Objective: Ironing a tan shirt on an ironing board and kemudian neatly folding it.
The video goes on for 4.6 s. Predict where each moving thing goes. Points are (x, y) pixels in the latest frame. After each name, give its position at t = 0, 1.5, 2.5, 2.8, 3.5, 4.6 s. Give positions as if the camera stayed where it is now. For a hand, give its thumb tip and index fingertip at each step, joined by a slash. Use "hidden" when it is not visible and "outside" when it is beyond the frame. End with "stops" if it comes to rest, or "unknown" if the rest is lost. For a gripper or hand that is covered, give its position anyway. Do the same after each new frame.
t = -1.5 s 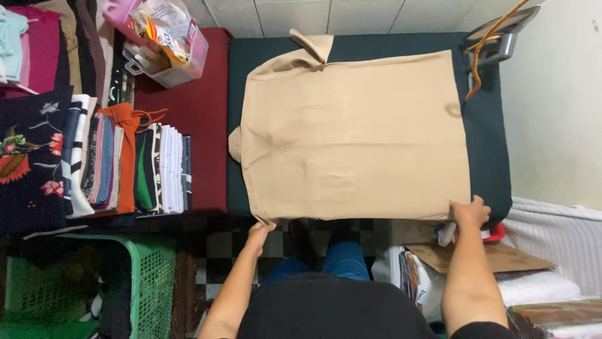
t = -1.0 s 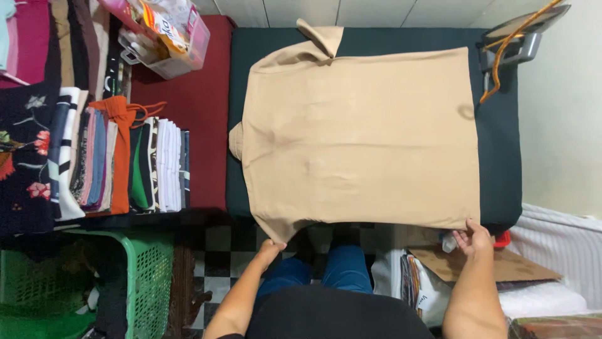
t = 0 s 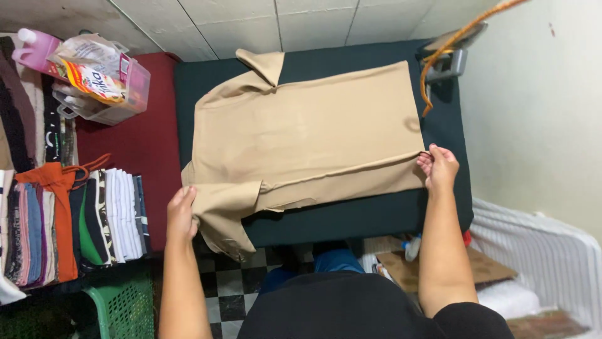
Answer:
tan long-sleeved shirt: (306, 141) (261, 156) (290, 141) (296, 144) (309, 136) (301, 134)
left hand: (192, 188)/(199, 187) (206, 226)/(196, 217) (198, 215)/(196, 216) (205, 203)/(199, 202) (276, 169)/(276, 164) (223, 211)/(212, 200)
right hand: (434, 144)/(434, 148) (206, 115)/(204, 105) (263, 206)/(259, 188) (342, 166)/(344, 160) (409, 144)/(408, 138) (311, 144)/(306, 134)

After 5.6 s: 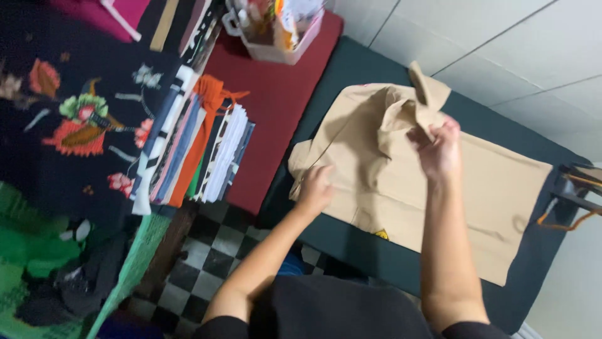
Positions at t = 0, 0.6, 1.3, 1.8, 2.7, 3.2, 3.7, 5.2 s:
tan long-sleeved shirt: (414, 179) (428, 186) (430, 185) (422, 182) (428, 191) (432, 190) (427, 187) (432, 189)
left hand: (333, 184)/(329, 164) (438, 135)/(446, 124) (452, 104)/(470, 83) (304, 190)/(297, 185) (382, 174)/(389, 175) (348, 187)/(352, 182) (343, 178)/(350, 178) (325, 188)/(330, 187)
right hand: (432, 127)/(436, 117) (455, 160)/(524, 126) (469, 109)/(474, 89) (532, 53)/(529, 49) (598, 186)/(590, 182) (534, 288)/(528, 277) (490, 256)/(499, 260) (513, 258)/(523, 263)

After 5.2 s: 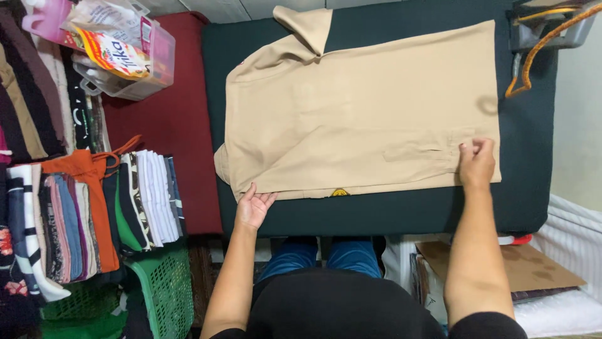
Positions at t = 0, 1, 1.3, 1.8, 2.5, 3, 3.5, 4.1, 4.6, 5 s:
tan long-sleeved shirt: (359, 122) (355, 115) (355, 115) (346, 120) (361, 132) (356, 137) (345, 133) (352, 137) (357, 133) (363, 127)
left hand: (253, 183)/(262, 179) (300, 159)/(286, 139) (269, 78)/(257, 58) (275, 37)/(266, 45) (256, 80)/(256, 80) (271, 114)/(266, 115) (269, 55)/(265, 41) (277, 77)/(272, 62) (299, 196)/(304, 193) (275, 215)/(278, 210)
right hand: (467, 143)/(479, 143) (413, 134)/(426, 116) (433, 59)/(438, 42) (448, 38)/(451, 32) (479, 98)/(483, 93) (480, 137)/(481, 132) (400, 131)/(399, 126) (316, 107)/(315, 101) (278, 93)/(281, 80) (265, 82)/(267, 75)

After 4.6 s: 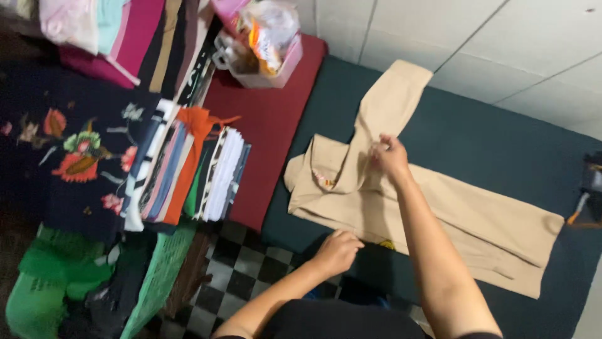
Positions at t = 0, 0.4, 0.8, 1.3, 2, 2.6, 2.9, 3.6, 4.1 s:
tan long-sleeved shirt: (423, 215) (435, 214) (407, 215) (414, 216) (410, 218) (412, 214) (420, 216) (443, 216) (422, 222)
left hand: (355, 246)/(359, 245) (324, 251)/(329, 248) (305, 206)/(313, 199) (306, 226)/(313, 225) (320, 145)/(317, 133) (397, 187)/(403, 165) (403, 187)/(409, 166) (428, 198)/(434, 177) (318, 253)/(312, 245)
right hand: (373, 146)/(378, 135) (367, 130)/(370, 125) (364, 237)/(364, 241) (359, 234)/(354, 228) (386, 264)/(385, 258) (561, 250)/(568, 252) (574, 254)/(580, 256) (532, 238)/(553, 232) (358, 282)/(366, 269)

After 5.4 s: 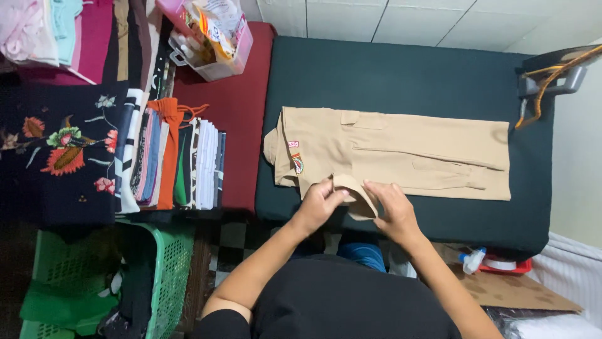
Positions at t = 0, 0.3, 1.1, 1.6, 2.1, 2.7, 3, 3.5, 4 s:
tan long-sleeved shirt: (390, 155) (390, 146) (396, 133) (402, 138) (402, 140) (412, 135) (413, 129) (413, 129) (408, 138)
left hand: (346, 192)/(354, 187) (349, 206)/(347, 183) (354, 150)/(356, 158) (348, 117)/(328, 130) (328, 117)/(323, 122) (340, 103)/(334, 102) (367, 127)/(363, 108) (346, 119)/(339, 100) (464, 148)/(466, 135)
right hand: (372, 211)/(366, 183) (369, 210)/(368, 192) (423, 235)/(415, 215) (514, 141)/(517, 139) (487, 144)/(493, 143) (494, 146)/(500, 149) (459, 133)/(473, 118) (479, 140)/(489, 128) (509, 155)/(516, 156)

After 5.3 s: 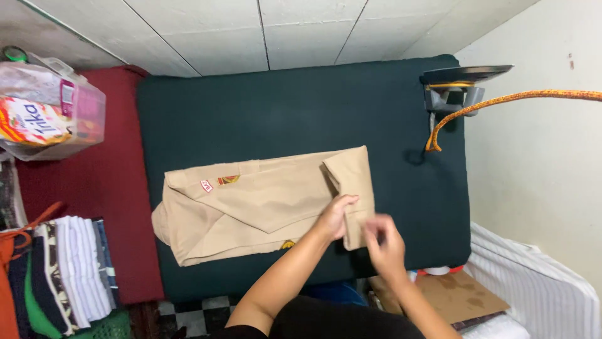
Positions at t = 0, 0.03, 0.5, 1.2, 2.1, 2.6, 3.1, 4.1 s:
tan long-sleeved shirt: (273, 205) (272, 207) (247, 215) (177, 229) (199, 213) (206, 211) (192, 216) (188, 212)
left hand: (354, 197)/(364, 195) (356, 197)/(365, 195) (360, 212)/(368, 213) (223, 244)/(251, 230) (154, 222)/(177, 215) (154, 219)/(178, 211) (140, 218)/(146, 199) (176, 207)/(163, 185)
right hand: (366, 231)/(370, 223) (364, 240)/(365, 234) (257, 209)/(259, 192) (222, 187)/(216, 163) (241, 243)/(238, 229) (240, 256)/(248, 237) (243, 258)/(239, 253) (220, 176)/(224, 157)

